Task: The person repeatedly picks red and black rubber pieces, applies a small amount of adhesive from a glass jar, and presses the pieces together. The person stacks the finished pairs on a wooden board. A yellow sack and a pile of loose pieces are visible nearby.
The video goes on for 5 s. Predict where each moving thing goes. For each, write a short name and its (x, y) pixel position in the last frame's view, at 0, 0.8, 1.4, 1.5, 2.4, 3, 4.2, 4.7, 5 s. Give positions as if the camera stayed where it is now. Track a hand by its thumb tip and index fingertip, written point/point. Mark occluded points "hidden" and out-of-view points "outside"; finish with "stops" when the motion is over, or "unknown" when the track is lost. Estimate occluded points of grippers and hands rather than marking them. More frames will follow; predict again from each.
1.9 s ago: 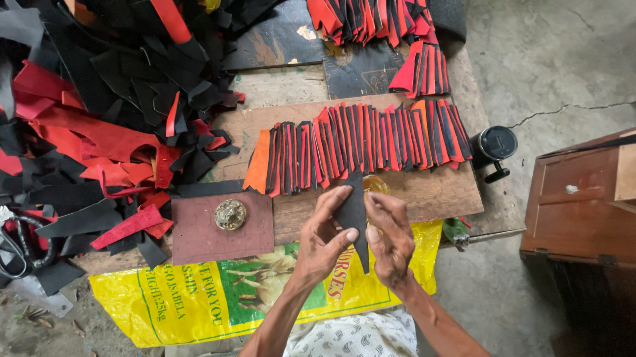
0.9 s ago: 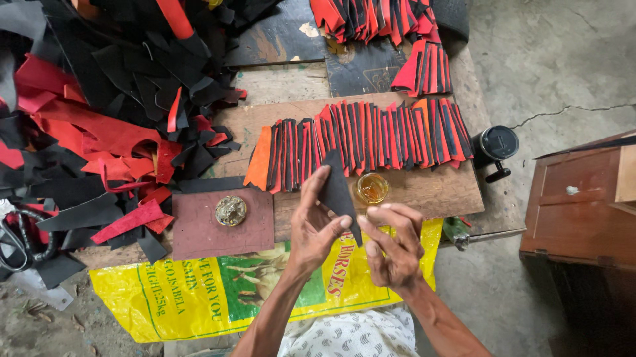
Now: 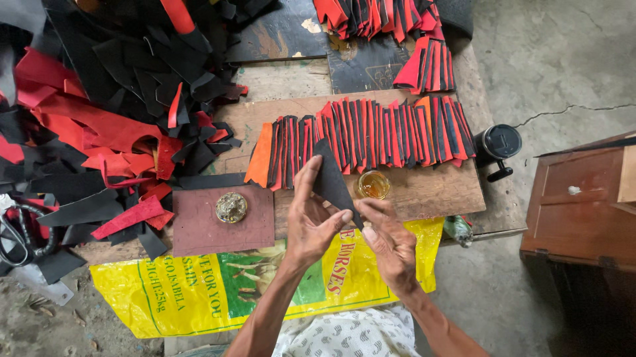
black tapered rubber piece: (332, 181) (326, 178) (351, 203) (357, 205) (411, 69) stops
left hand: (351, 211)/(316, 156) (346, 208)/(310, 155) (347, 224)/(348, 179) (351, 228)/(356, 184) (411, 78)/(409, 61) (387, 77)/(390, 54) (244, 209)/(233, 187) (324, 72)/(323, 60) (338, 55)/(346, 36)
right hand: (369, 233)/(360, 209) (370, 245)/(363, 222) (388, 217)/(384, 184) (383, 210)/(381, 174) (422, 188)/(426, 169) (410, 213)/(391, 191) (382, 215)/(358, 198) (401, 205)/(392, 199) (402, 206)/(387, 197)

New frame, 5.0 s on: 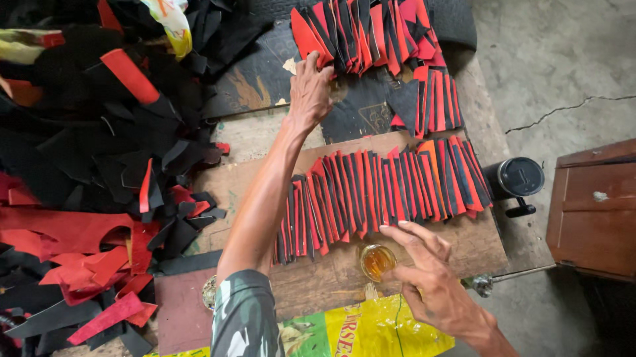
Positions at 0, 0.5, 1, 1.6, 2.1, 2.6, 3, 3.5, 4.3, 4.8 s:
red tapered rubber piece: (306, 39) (308, 43) (301, 40) (289, 81) (368, 303) (388, 355) (388, 350) outside outside (351, 356)
left hand: (324, 92)/(330, 72) (316, 89)/(321, 76) (321, 73)/(316, 65) (257, 66)/(266, 65) (367, 282)/(370, 256) outside/(382, 296) outside/(385, 302) outside/(378, 303) outside/(364, 308) outside/(344, 302)
right hand: (407, 283)/(390, 276) (395, 283)/(386, 270) (393, 288)/(389, 279) (393, 289)/(388, 285) (404, 309)/(393, 304) (406, 311)/(403, 282) (404, 313)/(400, 281) (408, 343)/(398, 313) outside/(387, 337) outside

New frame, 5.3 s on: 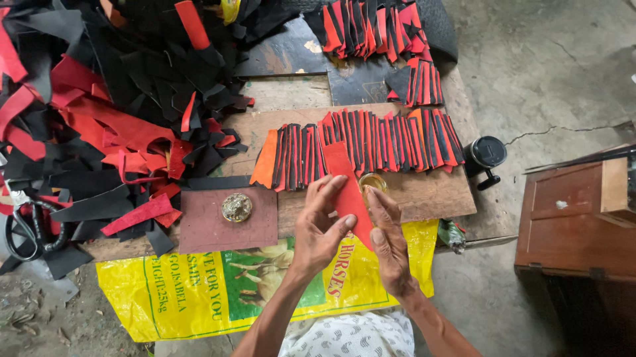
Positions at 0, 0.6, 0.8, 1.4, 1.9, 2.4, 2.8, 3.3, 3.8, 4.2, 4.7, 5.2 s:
red tapered rubber piece: (347, 193) (351, 195) (343, 190) (334, 185) (329, 183) (323, 182) (333, 179) (346, 203) (360, 211) (360, 214) (359, 204) (351, 195)
left hand: (355, 218)/(343, 179) (357, 218)/(345, 176) (351, 214)/(340, 172) (350, 215)/(328, 167) (351, 216)/(319, 164) (348, 213)/(313, 162) (354, 217)/(322, 162) (346, 226)/(342, 187) (351, 239)/(358, 198) (357, 236)/(358, 198) (363, 225)/(358, 188) (358, 218)/(345, 177)
right hand: (377, 230)/(371, 194) (380, 232)/(370, 202) (380, 235)/(367, 208) (359, 239)/(361, 216) (357, 233)/(363, 218) (364, 238)/(365, 231) (368, 237)/(361, 212) (370, 224)/(365, 193) (370, 203)/(379, 167) (384, 205)/(386, 164) (378, 220)/(373, 186) (375, 227)/(364, 200)

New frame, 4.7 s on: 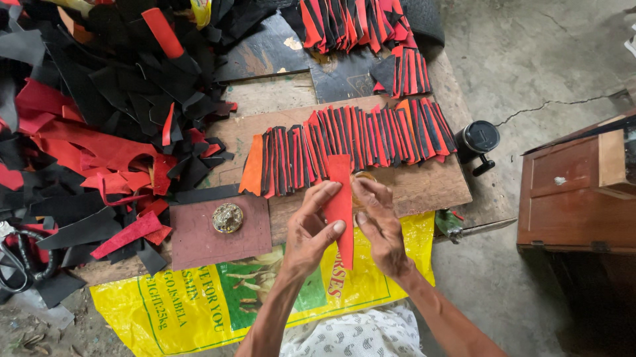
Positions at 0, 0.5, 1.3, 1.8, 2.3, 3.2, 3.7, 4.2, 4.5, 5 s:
red tapered rubber piece: (340, 203) (330, 195) (313, 182) (328, 190) (352, 104) (368, 75) stops
round glue-crusted jar lid: (228, 217) (228, 217) (228, 217) (228, 217) (228, 217) (228, 217) (228, 217) (243, 232) (271, 232) (286, 224)
left hand: (345, 225)/(339, 186) (339, 218)/(325, 176) (330, 201)/(303, 162) (328, 214)/(325, 174) (347, 124)/(346, 97) (370, 79)/(369, 45) (177, 224)/(169, 209) (206, 249)/(220, 216) (239, 251)/(253, 208) (259, 247)/(270, 207)
right hand: (362, 218)/(353, 183) (359, 225)/(345, 199) (358, 238)/(343, 216) (372, 203)/(364, 178) (407, 169)/(407, 144) (396, 174)/(397, 155) (226, 239)/(211, 203) (244, 254)/(225, 225) (270, 261)/(255, 225) (288, 243)/(291, 224)

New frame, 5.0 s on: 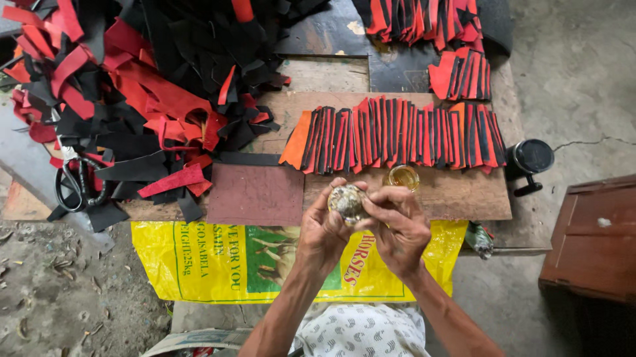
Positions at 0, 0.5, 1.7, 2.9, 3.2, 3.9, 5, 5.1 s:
round glue-crusted jar lid: (347, 202) (358, 196) (359, 207) (353, 208) (349, 194) (373, 195) (274, 190) (268, 196)
left hand: (334, 216)/(343, 182) (359, 201)/(356, 180) (341, 192)/(372, 191) (336, 189)/(369, 192) (345, 191)/(355, 176) (382, 202)/(371, 176) (292, 192)/(273, 175) (288, 198)/(256, 175)
right hand: (356, 218)/(365, 201) (377, 213)/(377, 203) (371, 233)/(377, 212) (376, 233)/(368, 218) (367, 237)/(372, 204) (390, 213)/(395, 208) (430, 191)/(456, 157) (415, 195)/(446, 152)

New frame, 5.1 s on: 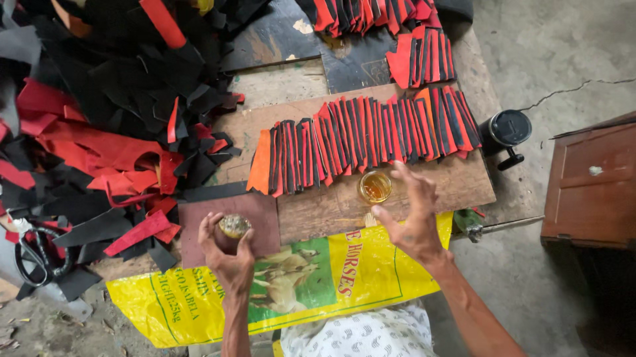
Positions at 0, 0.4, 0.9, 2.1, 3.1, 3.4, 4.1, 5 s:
black tapered rubber piece: (306, 8) (306, 8) (306, 8) (358, 174) (316, 213) (322, 214) (326, 215) (361, 235)
left hand: (249, 232)/(208, 217) (241, 209)/(208, 173) (335, 25)/(325, 18) (365, 184)/(357, 159) (327, 235)/(308, 194) (332, 242)/(312, 197) (334, 244)/(317, 198) (362, 269)/(360, 203)
right hand: (378, 210)/(401, 163) (390, 188)/(412, 148) (391, 152)/(411, 124) (369, 206)/(403, 153) (403, 206)/(382, 201) (399, 208)/(380, 200) (398, 210)/(379, 202) (374, 219)/(376, 195)

